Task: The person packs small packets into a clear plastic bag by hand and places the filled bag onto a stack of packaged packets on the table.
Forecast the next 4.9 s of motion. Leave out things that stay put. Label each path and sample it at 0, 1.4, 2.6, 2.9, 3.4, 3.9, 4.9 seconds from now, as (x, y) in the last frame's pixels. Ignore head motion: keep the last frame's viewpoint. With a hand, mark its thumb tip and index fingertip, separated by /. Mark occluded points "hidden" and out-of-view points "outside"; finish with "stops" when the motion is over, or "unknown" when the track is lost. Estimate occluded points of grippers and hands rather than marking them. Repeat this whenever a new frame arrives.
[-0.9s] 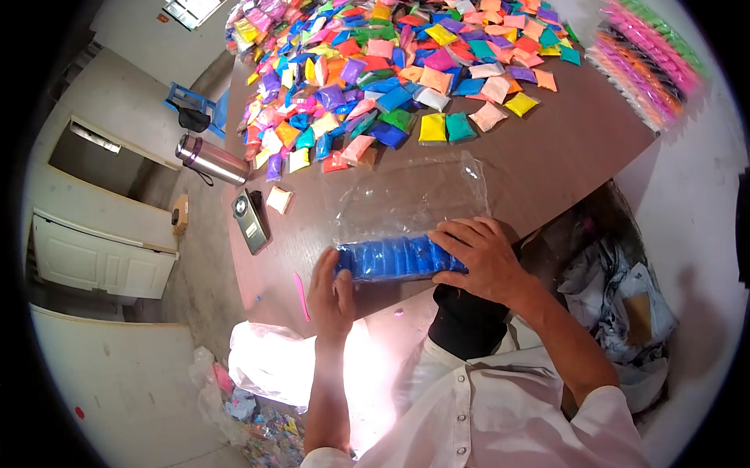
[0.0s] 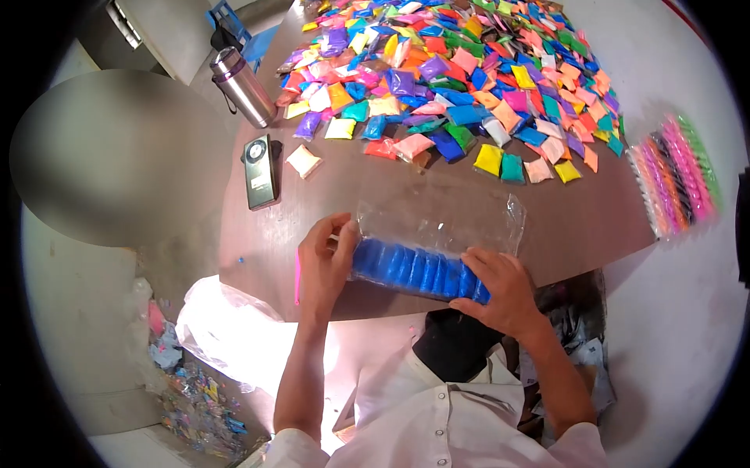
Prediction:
clear plastic bag of blue packets: (418, 269) (443, 271) (433, 234) (433, 232) (426, 238) (423, 250) (519, 247)
left hand: (355, 226)/(348, 219) (411, 260)/(388, 260) (411, 205)/(394, 202) (407, 203)/(391, 185) (390, 214)/(383, 217) (386, 276)/(384, 224) (419, 279)/(408, 233)
right hand: (456, 304)/(467, 259) (466, 271)/(475, 262) (454, 228)/(469, 198) (457, 227)/(471, 196) (458, 233)/(462, 218) (451, 259)/(461, 224) (545, 276)/(561, 239)

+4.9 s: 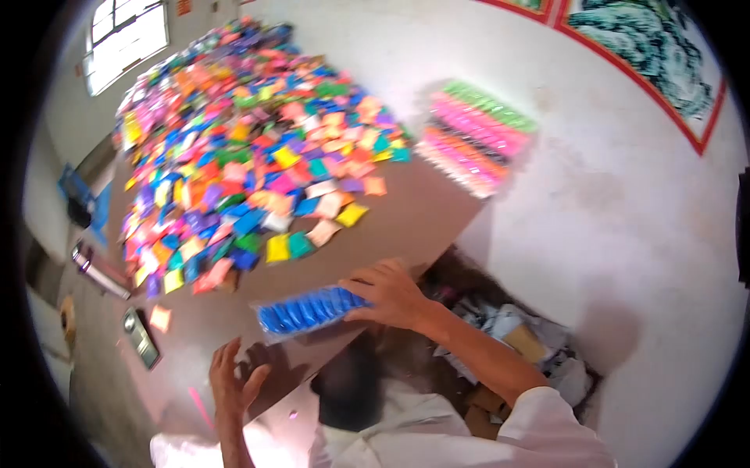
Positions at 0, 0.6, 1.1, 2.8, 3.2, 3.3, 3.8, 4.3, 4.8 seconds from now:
clear plastic bag of blue packets: (314, 310) (479, 78) (479, 84) (493, 92) stops
left hand: (265, 370)/(238, 342) (278, 350)/(268, 336) (282, 339)/(274, 332) unknown
right hand: (352, 317)/(344, 283) (495, 97)/(511, 95) (490, 94)/(507, 95) unknown

